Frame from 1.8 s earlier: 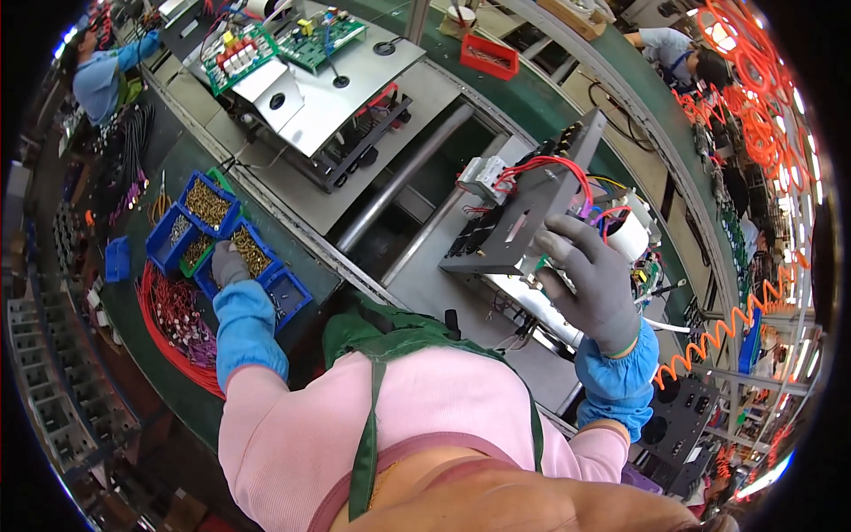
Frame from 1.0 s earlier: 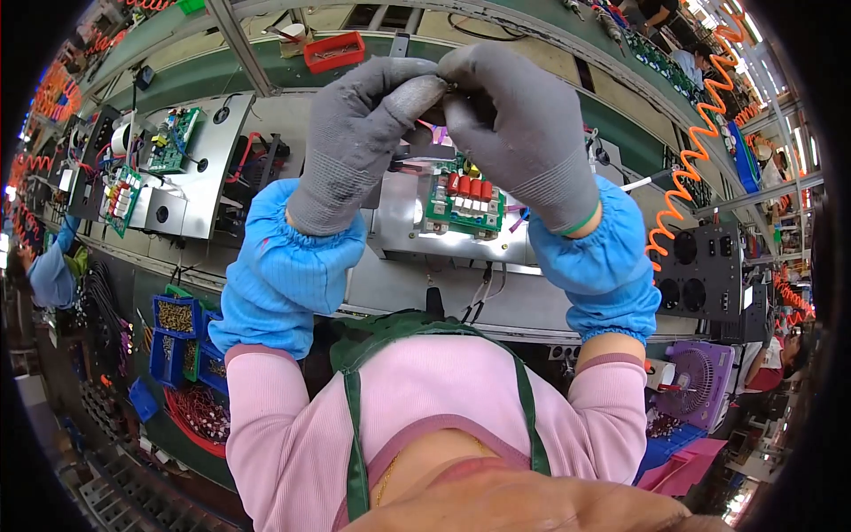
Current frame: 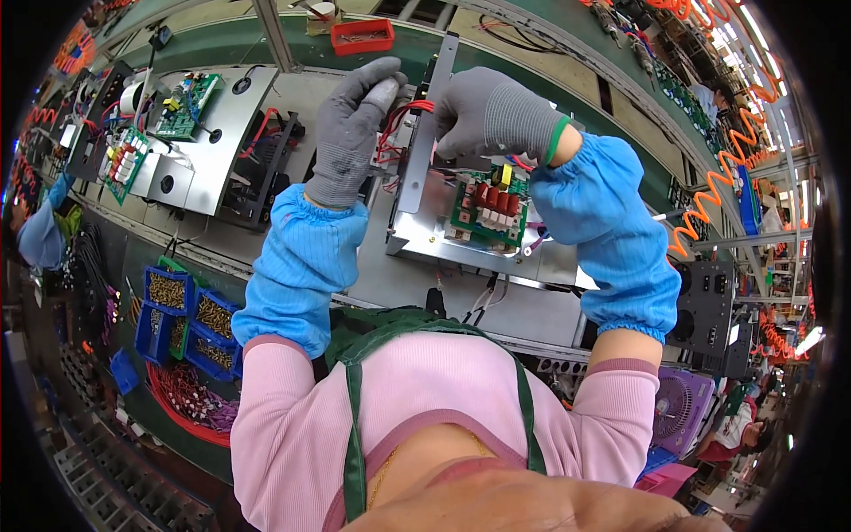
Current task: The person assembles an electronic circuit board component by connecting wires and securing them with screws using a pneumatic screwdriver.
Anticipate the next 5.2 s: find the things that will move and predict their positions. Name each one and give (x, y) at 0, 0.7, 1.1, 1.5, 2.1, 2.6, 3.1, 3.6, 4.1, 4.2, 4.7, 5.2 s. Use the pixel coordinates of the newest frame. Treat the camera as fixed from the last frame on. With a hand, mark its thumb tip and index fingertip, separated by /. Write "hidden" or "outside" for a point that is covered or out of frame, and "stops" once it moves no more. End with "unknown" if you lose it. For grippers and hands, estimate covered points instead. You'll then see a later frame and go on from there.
black terminal block with wires: (459, 164) (459, 164) (459, 164) (459, 164) (458, 167) (455, 165) (458, 162) (458, 162) (468, 137) (468, 134) (482, 118) (492, 123)
white circuit breaker with red wires: (384, 161) (384, 161) (384, 161) hidden hidden hidden hidden (382, 141) (469, 51) (488, 35) (500, 66) (504, 66)
small brass screw: hidden (392, 86) (393, 87) (475, 82) hidden hidden hidden hidden hidden hidden hidden hidden
left hand: (385, 89)/(389, 63) (376, 93)/(383, 82) (375, 88)/(390, 83) (457, 77)/(462, 80) (456, 128)/(442, 114) (453, 125)/(438, 116) (450, 121)/(445, 113) (378, 163)/(381, 128) (443, 4)/outside (468, 34)/(474, 25) (483, 94)/(500, 71) (477, 102)/(484, 93)
right hand: (447, 142)/(450, 128) (440, 144)/(444, 131) (447, 157)/(444, 143) (493, 93)/(487, 79) (480, 153)/(476, 157) (478, 154)/(476, 157) (507, 140)/(490, 131) (503, 134)/(492, 123) (516, 135)/(510, 121) (517, 141)/(512, 121) (516, 128)/(515, 114) (564, 185)/(572, 163)

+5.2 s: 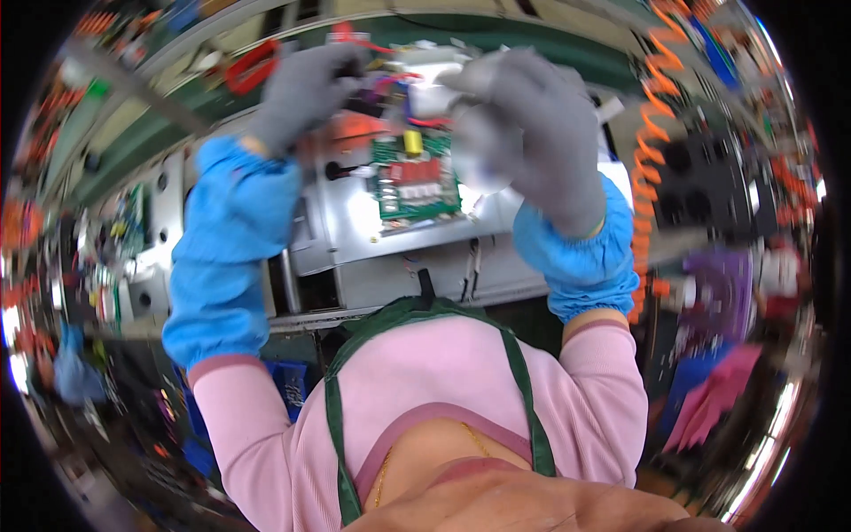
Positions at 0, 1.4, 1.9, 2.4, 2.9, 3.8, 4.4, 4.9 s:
pneumatic screwdriver: hidden (613, 314) (574, 216) (563, 175) outside outside (355, 9) (358, 9)
left hand: (351, 83)/(355, 71) (339, 84)/(346, 73) (355, 78)/(358, 67) (349, 80)/(351, 65) (363, 109)/(350, 89) (360, 115)/(345, 106) (357, 120)/(347, 107) (357, 125)/(348, 112)
right hand: (453, 135)/(446, 108) (620, 325)/(627, 317) (606, 209)/(630, 187) (474, 219)/(478, 140) outside outside (326, 54)/(318, 40) (328, 66)/(315, 41)

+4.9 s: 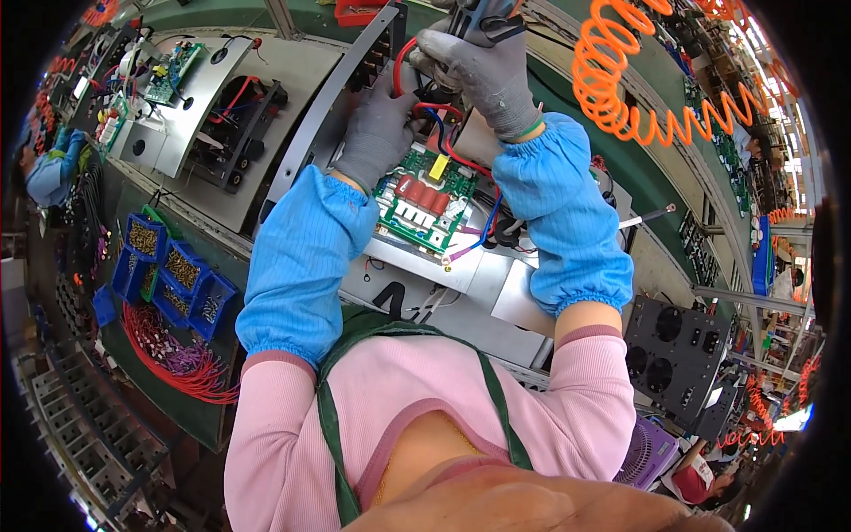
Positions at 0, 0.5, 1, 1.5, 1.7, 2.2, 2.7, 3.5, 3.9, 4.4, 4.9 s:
pneumatic screwdriver: (479, 21) (463, 23) (483, 27) (484, 30) (468, 39) (465, 37) (469, 32) (471, 38) (432, 39) (469, 29) (476, 30)
right hand: (416, 54)/(423, 24) (410, 47)/(415, 11) (428, 45)/(432, 8) (451, 25)/outside (422, 45)/(426, 20) (428, 38)/(432, 7) (424, 37)/(430, 12) (427, 34)/(436, 10) (392, 54)/(391, 19) (429, 43)/(427, 20) (429, 48)/(429, 13)

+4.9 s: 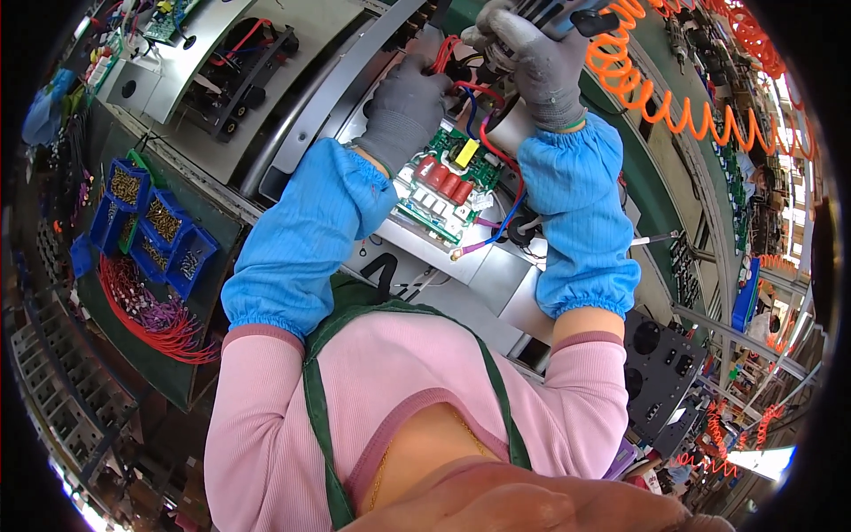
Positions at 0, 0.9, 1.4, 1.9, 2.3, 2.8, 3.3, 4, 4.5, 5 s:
pneumatic screwdriver: (545, 19) (541, 16) outside outside outside outside outside outside outside outside
left hand: (446, 101)/(439, 84) (426, 99)/(421, 80) (413, 105)/(406, 87) stops
right hand: (491, 23)/outside (506, 20)/(504, 10) (489, 1)/(479, 2) outside outside outside outside outside outside outside

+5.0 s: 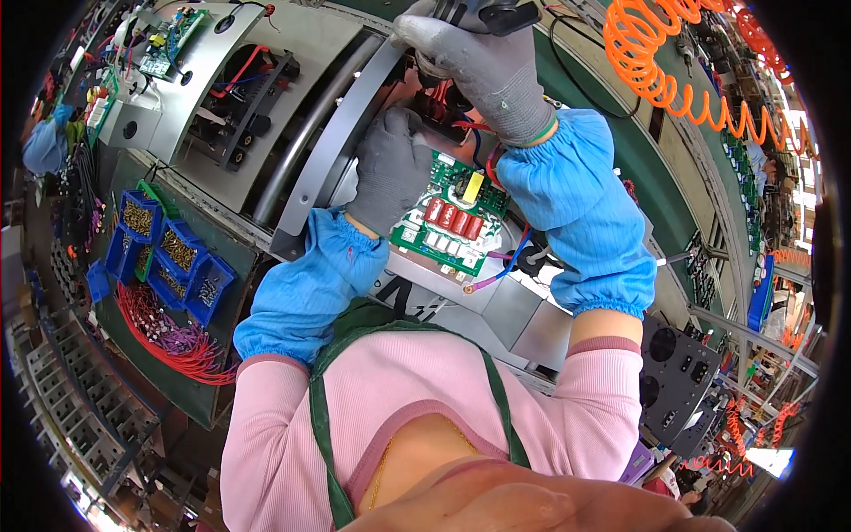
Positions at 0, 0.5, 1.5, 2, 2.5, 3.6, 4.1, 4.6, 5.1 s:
pneumatic screwdriver: (465, 16) (472, 17) (471, 24) (546, 25) (573, 44) (543, 62) (502, 93) (558, 61) (606, 38)
left hand: (417, 135)/(410, 118) (413, 136)/(398, 106) (414, 138)/(391, 97) (415, 139)/(395, 96) (415, 138)/(401, 95) (438, 215)/(445, 184) (466, 265)/(469, 232) (460, 247)/(471, 218) (322, 269)/(322, 254)
right hand: (407, 24)/outside (419, 17)/outside (418, 24)/outside outside (527, 38)/(541, 13) (507, 65)/(497, 12) (490, 41)/(484, 1) (494, 43)/(491, 21) (545, 45)/(539, 29)

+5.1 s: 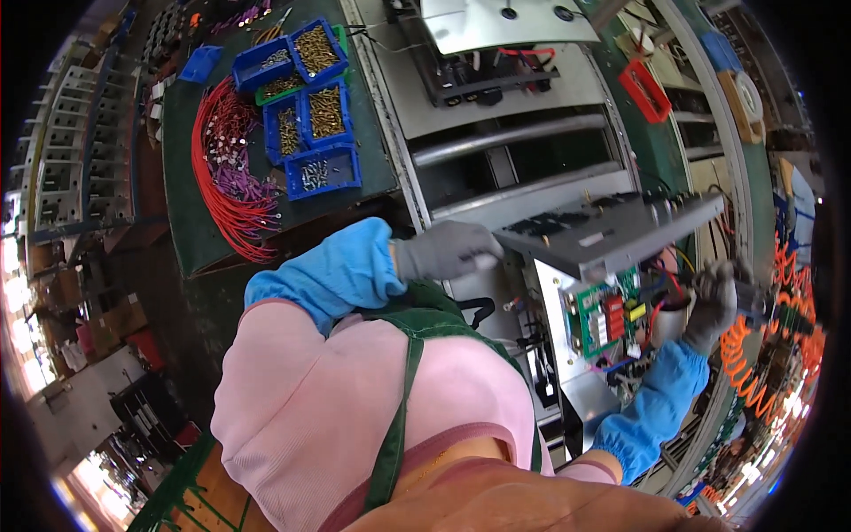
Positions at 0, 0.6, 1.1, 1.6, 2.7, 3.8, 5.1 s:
pneumatic screwdriver: (751, 301) (756, 339) (744, 330) (745, 339) (752, 348) (737, 315) (733, 467)
left hand: (483, 263)/(493, 253) (302, 92)/(294, 81) (304, 74)/(310, 67) (286, 70)/(285, 64) (295, 62)/(281, 59) (232, 51)/(238, 50) unknown
right hand: (728, 276)/(730, 262) (736, 312)/(729, 294) (741, 310)/(734, 299) (738, 319)/(730, 307) (738, 317)/(741, 307) (728, 290)/(741, 285) unknown

